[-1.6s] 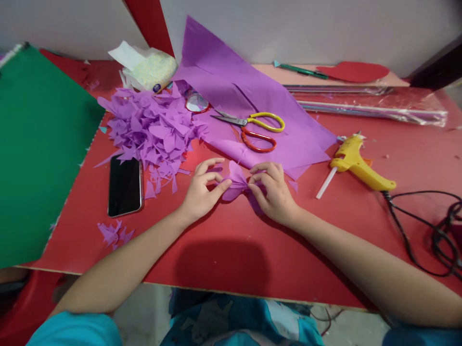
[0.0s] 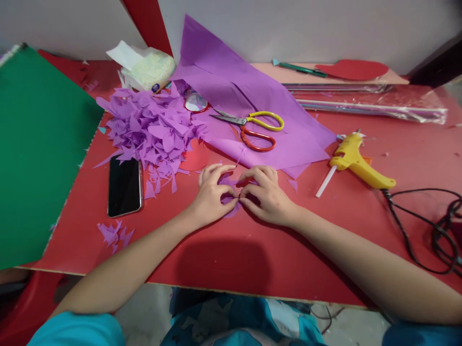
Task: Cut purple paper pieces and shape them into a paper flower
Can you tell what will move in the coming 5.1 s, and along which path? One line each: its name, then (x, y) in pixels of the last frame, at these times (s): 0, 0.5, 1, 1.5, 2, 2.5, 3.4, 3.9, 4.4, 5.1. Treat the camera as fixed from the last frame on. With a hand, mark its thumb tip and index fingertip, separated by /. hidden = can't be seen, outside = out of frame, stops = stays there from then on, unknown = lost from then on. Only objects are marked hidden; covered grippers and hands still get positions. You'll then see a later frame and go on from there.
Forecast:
purple paper petal cluster: (230, 197) (229, 197) (229, 197) (232, 188) (236, 179) (232, 192) (230, 198) (229, 199) (230, 196) (229, 193)
left hand: (237, 196)/(236, 198) (233, 197)/(237, 198) (232, 198)/(237, 198) (230, 186)/(228, 176) (231, 185)/(228, 190) (225, 179)/(223, 187) (236, 199)/(236, 199) (235, 199)/(236, 199) (237, 192)/(236, 195) (235, 186)/(235, 187)
right hand: (242, 196)/(241, 198) (241, 197)/(240, 200) (241, 196)/(240, 196) (246, 187)/(246, 190) (250, 182)/(251, 185) (244, 190)/(244, 193) (243, 198)/(241, 199) (241, 198)/(240, 199) (241, 191)/(241, 194) (248, 196)/(237, 195)

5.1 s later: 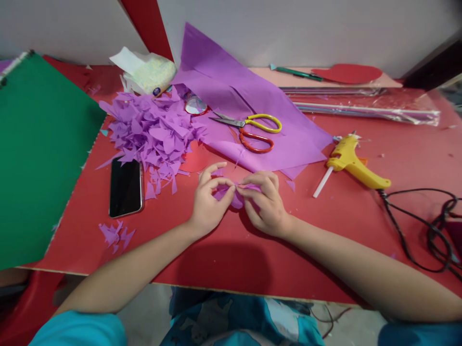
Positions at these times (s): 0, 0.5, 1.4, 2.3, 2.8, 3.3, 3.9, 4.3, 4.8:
left hand: (234, 187)/(234, 188) (231, 183)/(231, 185) (241, 196)/(240, 200) (227, 185)/(227, 187) (230, 188)/(229, 190) (232, 191)/(231, 194) (236, 197)/(236, 198) (237, 198)/(237, 200) (237, 199)/(240, 201)
right hand: (247, 196)/(235, 195) (247, 196)/(235, 192) (240, 198)/(243, 199) (330, 163)/(342, 151) (294, 175)/(289, 170) (246, 191)/(247, 188) (247, 189)/(245, 192) (249, 184)/(247, 187) (249, 182)/(246, 184)

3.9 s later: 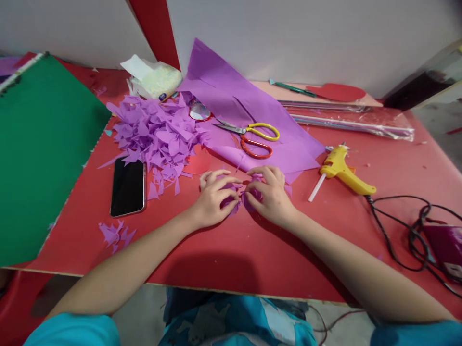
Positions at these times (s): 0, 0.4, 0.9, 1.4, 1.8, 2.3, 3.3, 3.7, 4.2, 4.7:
purple paper petal cluster: (252, 195) (251, 193) (251, 191) (247, 192) (246, 193) (246, 194) (245, 194) (244, 191) (240, 188) (240, 189)

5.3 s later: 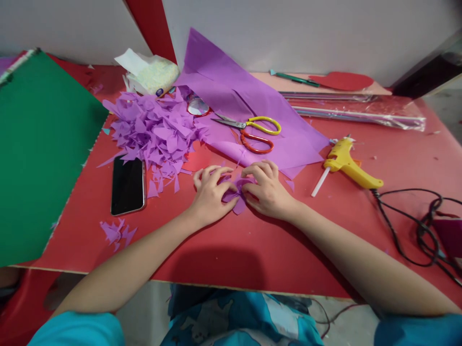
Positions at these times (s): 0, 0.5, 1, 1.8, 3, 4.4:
yellow hot glue gun: (346, 161) (346, 161) (346, 161) (346, 161) (345, 161) (307, 199)
right hand: (244, 189)/(244, 192) (244, 191)/(245, 193) (248, 191)/(247, 188) (252, 184)/(246, 172) (337, 176)/(347, 167) (290, 211)/(291, 211)

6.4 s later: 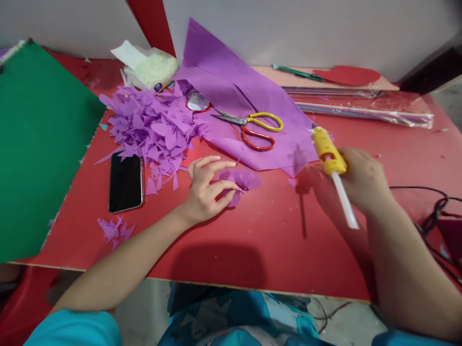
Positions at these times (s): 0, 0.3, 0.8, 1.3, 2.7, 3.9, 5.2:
purple paper petal cluster: (248, 180) (248, 180) (244, 179) (240, 178) (238, 184) (238, 184) (239, 187)

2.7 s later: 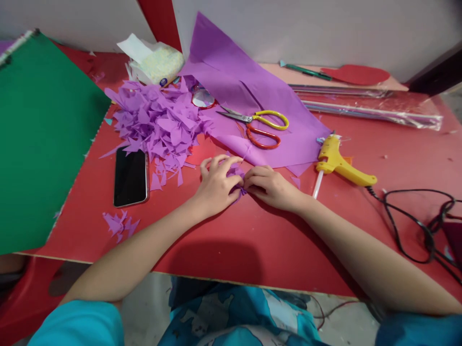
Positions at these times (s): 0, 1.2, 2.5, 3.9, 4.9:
purple paper petal cluster: (235, 182) (235, 181) (237, 191) (234, 186) (235, 186)
right hand: (248, 186)/(245, 194) (248, 191)/(244, 192) (248, 188)/(246, 189) (253, 178)/(250, 180) (247, 186)/(244, 180)

